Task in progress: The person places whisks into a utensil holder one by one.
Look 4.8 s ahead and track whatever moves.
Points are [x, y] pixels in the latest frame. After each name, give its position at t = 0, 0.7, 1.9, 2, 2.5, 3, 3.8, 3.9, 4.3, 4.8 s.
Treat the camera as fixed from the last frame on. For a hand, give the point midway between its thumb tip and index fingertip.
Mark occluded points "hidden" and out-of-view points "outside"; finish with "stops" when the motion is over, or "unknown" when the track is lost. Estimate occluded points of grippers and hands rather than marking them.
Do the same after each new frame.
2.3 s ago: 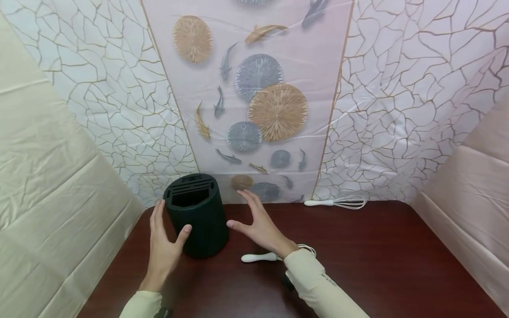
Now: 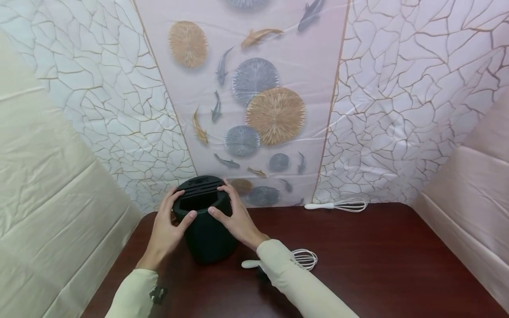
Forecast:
dark green utensil holder: [205, 220] [217, 221] [241, 222] [243, 222] [252, 220] [259, 220] [271, 219] stops
left hand: [195, 199] [206, 198] [232, 198] [233, 197] [244, 196] [253, 196] [265, 196] stops
right hand: [220, 196] [233, 196] [259, 198] [261, 198] [271, 197] [278, 196] [295, 199] [298, 201] [306, 222] [306, 252]

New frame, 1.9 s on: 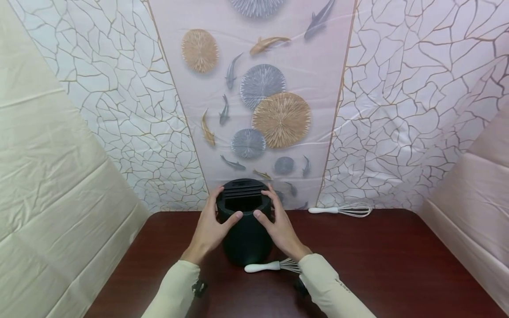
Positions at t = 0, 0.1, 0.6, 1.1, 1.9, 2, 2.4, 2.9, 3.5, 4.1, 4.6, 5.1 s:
dark green utensil holder: [246, 223] [247, 223] [257, 221] [263, 221] [275, 220] stops
white whisk: [280, 265] [280, 265] [280, 265] [280, 265] [280, 265] [280, 265] [280, 265] [280, 265] [292, 262] [321, 257] [326, 262] [321, 259]
left hand: [237, 198] [239, 198] [249, 197] [257, 197] [270, 197] stops
right hand: [263, 199] [266, 199] [275, 199] [283, 198] [299, 201] [302, 203] [309, 224] [309, 254] [310, 260] [341, 242] [338, 239] [335, 226]

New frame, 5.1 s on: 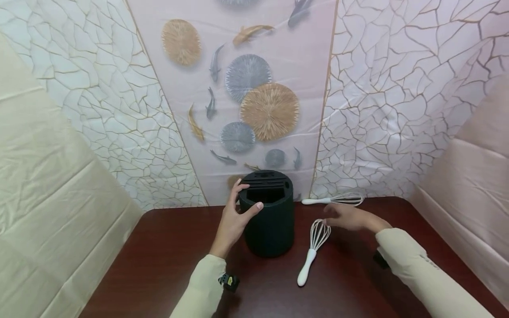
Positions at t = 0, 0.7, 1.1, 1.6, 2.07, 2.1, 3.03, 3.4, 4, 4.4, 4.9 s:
white whisk: [313, 250] [313, 252] [314, 247] [309, 244] [309, 244] [309, 244] [311, 244] [311, 244] [308, 241] [305, 243] [307, 234]
right hand: [327, 217] [322, 253] [318, 249] [314, 243] [312, 247] [313, 246] [314, 244] [314, 242] [316, 240] [307, 241] [310, 233]

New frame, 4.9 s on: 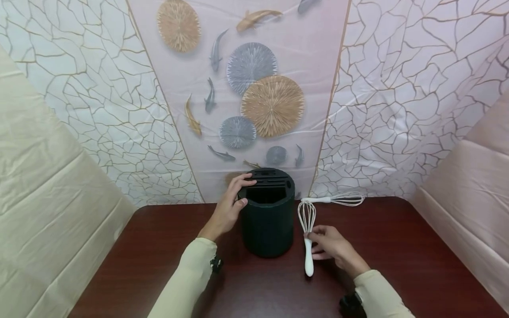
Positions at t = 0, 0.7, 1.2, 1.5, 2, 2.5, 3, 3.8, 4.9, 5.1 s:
white whisk: [308, 235] [313, 219] [314, 210] [313, 203] [312, 196] [310, 189] [308, 183] [306, 168] [299, 157] [296, 157]
right hand: [310, 234] [315, 217] [316, 208] [315, 202] [315, 193] [312, 188] [312, 181] [309, 166] [303, 154] [302, 153]

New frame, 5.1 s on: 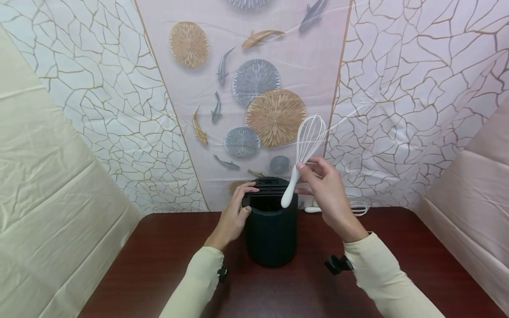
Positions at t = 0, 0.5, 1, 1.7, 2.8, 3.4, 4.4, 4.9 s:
white whisk: [298, 165] [293, 166] [284, 170] [272, 177] [261, 188] [260, 192] [255, 204] [255, 201]
right hand: [304, 162] [299, 163] [292, 162] [277, 170] [268, 179] [266, 182] [259, 188] [257, 189]

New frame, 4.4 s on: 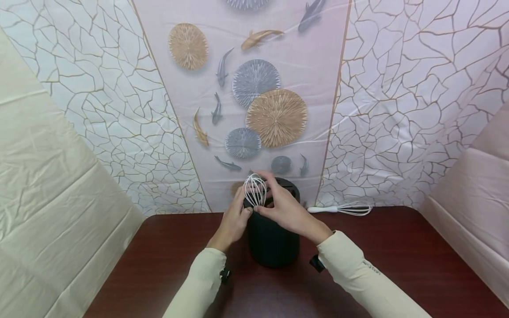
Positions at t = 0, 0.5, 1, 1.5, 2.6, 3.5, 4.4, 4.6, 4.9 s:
right hand: [260, 189] [258, 190] [258, 191] [259, 192] [260, 194] [282, 188] [316, 189] [323, 192] [326, 200]

